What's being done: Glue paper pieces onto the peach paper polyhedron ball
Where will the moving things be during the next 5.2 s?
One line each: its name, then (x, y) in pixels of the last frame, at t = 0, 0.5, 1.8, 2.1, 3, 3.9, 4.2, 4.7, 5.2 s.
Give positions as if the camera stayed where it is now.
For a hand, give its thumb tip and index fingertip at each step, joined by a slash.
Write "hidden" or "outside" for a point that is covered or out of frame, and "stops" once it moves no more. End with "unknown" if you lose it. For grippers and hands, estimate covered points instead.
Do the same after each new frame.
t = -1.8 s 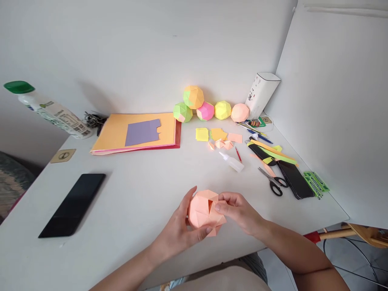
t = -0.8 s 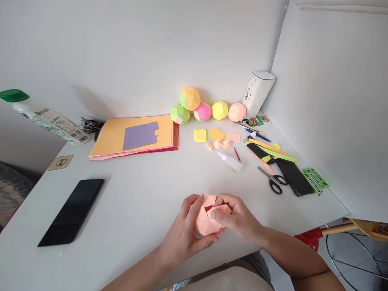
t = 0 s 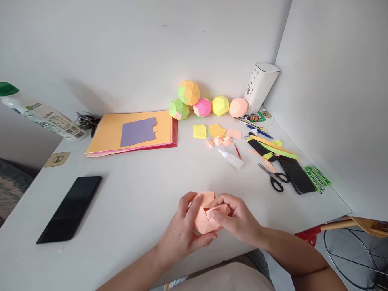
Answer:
right hand: (210, 212)/(210, 213) (210, 213)/(213, 214) (213, 216)/(210, 218) (214, 218)/(210, 221) (212, 216)/(220, 210) (211, 218)/(204, 216) (213, 215)/(202, 210) (213, 214)/(217, 220) (214, 214)/(213, 219)

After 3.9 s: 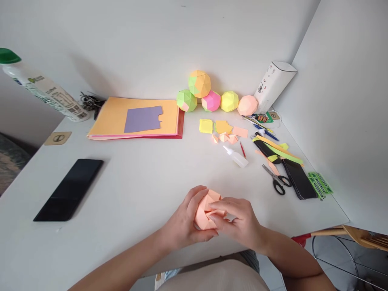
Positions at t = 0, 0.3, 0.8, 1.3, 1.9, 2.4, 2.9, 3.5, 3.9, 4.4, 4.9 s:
left hand: (215, 230)/(209, 190) (216, 229)/(210, 190) (217, 230)/(210, 190) (217, 230)/(210, 191) (216, 229)/(208, 190) (216, 232)/(209, 189) (214, 238)/(207, 187) (218, 247)/(211, 191) (219, 239)/(210, 189) (219, 242)/(211, 190) (221, 243)/(213, 191)
right hand: (214, 214)/(208, 211) (216, 212)/(206, 205) (216, 211)/(220, 217) (217, 211)/(216, 216) (221, 211)/(218, 207) (219, 208)/(218, 209) (218, 213)/(225, 219) (218, 213)/(222, 219) (216, 215)/(222, 219) (215, 215)/(224, 221) (215, 217)/(221, 222)

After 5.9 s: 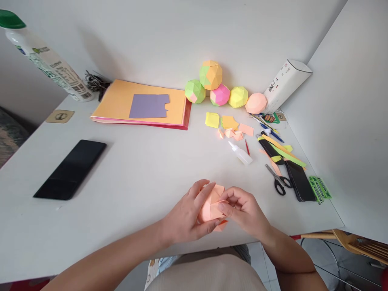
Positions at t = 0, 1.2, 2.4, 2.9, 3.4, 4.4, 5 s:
open peach paper polyhedron ball: (213, 206) (212, 206) (214, 205) (215, 206) (217, 206) (216, 217) (215, 219)
left hand: (218, 219)/(217, 183) (215, 216)/(216, 184) (209, 203)/(212, 209) (211, 207)/(214, 210) (209, 212)/(219, 211) (217, 235)/(216, 230) (217, 240)/(221, 237)
right hand: (219, 203)/(221, 206) (220, 215)/(218, 206) (220, 214)/(218, 196) (220, 213)/(216, 200) (220, 215)/(217, 200) (230, 229)/(224, 240) (227, 227)/(223, 242)

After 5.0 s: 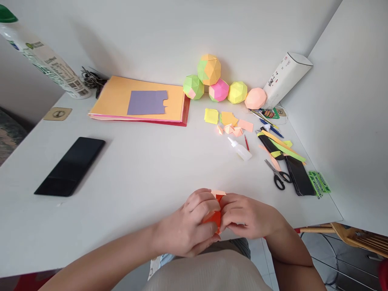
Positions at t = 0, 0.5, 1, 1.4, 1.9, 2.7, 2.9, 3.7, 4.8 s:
open peach paper polyhedron ball: (215, 213) (216, 210) (217, 209) (221, 198) (220, 202) (219, 202) (219, 202) (220, 201) (213, 201)
left hand: (217, 233)/(221, 230) (213, 228)/(217, 232) (217, 223)/(220, 218) (208, 206)/(221, 184) (220, 231)/(222, 183) (223, 227)/(224, 184) (222, 226)/(221, 181) (222, 224)/(214, 175) (202, 203)/(204, 206)
right hand: (227, 220)/(223, 235) (227, 216)/(226, 228) (228, 218)/(225, 230) (223, 210)/(225, 204) (222, 217)/(225, 206) (218, 207)/(225, 203) (219, 204)/(225, 201) (221, 195)/(222, 196) (221, 227)/(221, 213)

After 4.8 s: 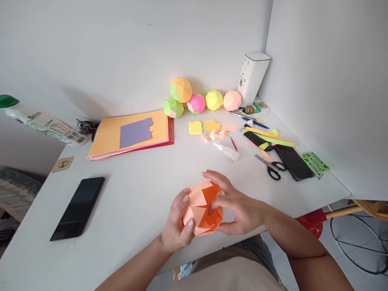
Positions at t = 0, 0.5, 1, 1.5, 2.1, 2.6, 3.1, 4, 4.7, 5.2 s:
open peach paper polyhedron ball: (202, 208) (201, 207) (206, 208) (208, 206) (204, 198) (205, 202) (205, 202) (205, 202) (209, 204) (207, 206)
small folded peach paper piece: (222, 136) (222, 136) (222, 136) (222, 136) (222, 136) (222, 136) (222, 136) (221, 131) (213, 199) (209, 209)
left hand: (199, 212)/(190, 214) (199, 211)/(199, 221) (217, 237)/(200, 192) (212, 223)/(208, 196) (194, 206)/(200, 193) (186, 218)/(194, 186) (182, 206)/(192, 181) (201, 233)/(196, 178) (213, 225)/(202, 188) (215, 229)/(198, 191)
right hand: (215, 231)/(212, 217) (212, 231)/(213, 222) (216, 220)/(218, 213) (213, 219)/(215, 215) (210, 217)/(211, 206) (224, 172)/(227, 178) (233, 125)/(233, 132) (222, 132)/(223, 136) (216, 196)/(218, 203) (215, 209)/(213, 217)

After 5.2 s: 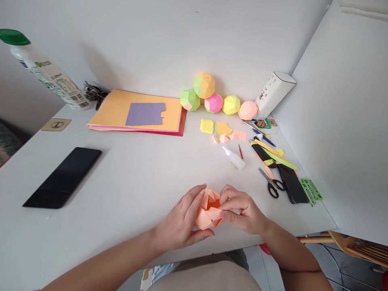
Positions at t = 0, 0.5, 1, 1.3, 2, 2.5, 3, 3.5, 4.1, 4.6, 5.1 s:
open peach paper polyhedron ball: (208, 209) (208, 209) (209, 208) (209, 206) (210, 213) (206, 208) (205, 202) (207, 205) (197, 197) (201, 200) (199, 201)
small folded peach paper piece: (214, 213) (215, 217) (220, 207) (222, 201) (231, 182) (229, 178) (229, 180) stops
small white glue bottle: (235, 159) (235, 159) (235, 159) (235, 159) (235, 159) (235, 159) (235, 159) (235, 159) (236, 160) (240, 194) (219, 196)
left hand: (211, 234)/(206, 192) (211, 233)/(204, 195) (211, 231)/(203, 190) (211, 229)/(202, 188) (210, 255)/(209, 189) (208, 230)/(207, 216) (206, 217)/(203, 211) (200, 215)/(202, 221) (196, 203)/(193, 212) (194, 194)/(193, 209) (192, 190)/(194, 205)
right hand: (221, 215)/(216, 222) (223, 217)/(218, 223) (225, 206)/(224, 212) (226, 201)/(223, 206) (235, 178)/(235, 188) (235, 177)/(233, 184) (228, 179)/(227, 181) (211, 220)/(217, 210) (237, 164)/(238, 159) (242, 197)/(244, 182) (223, 197)/(222, 192)

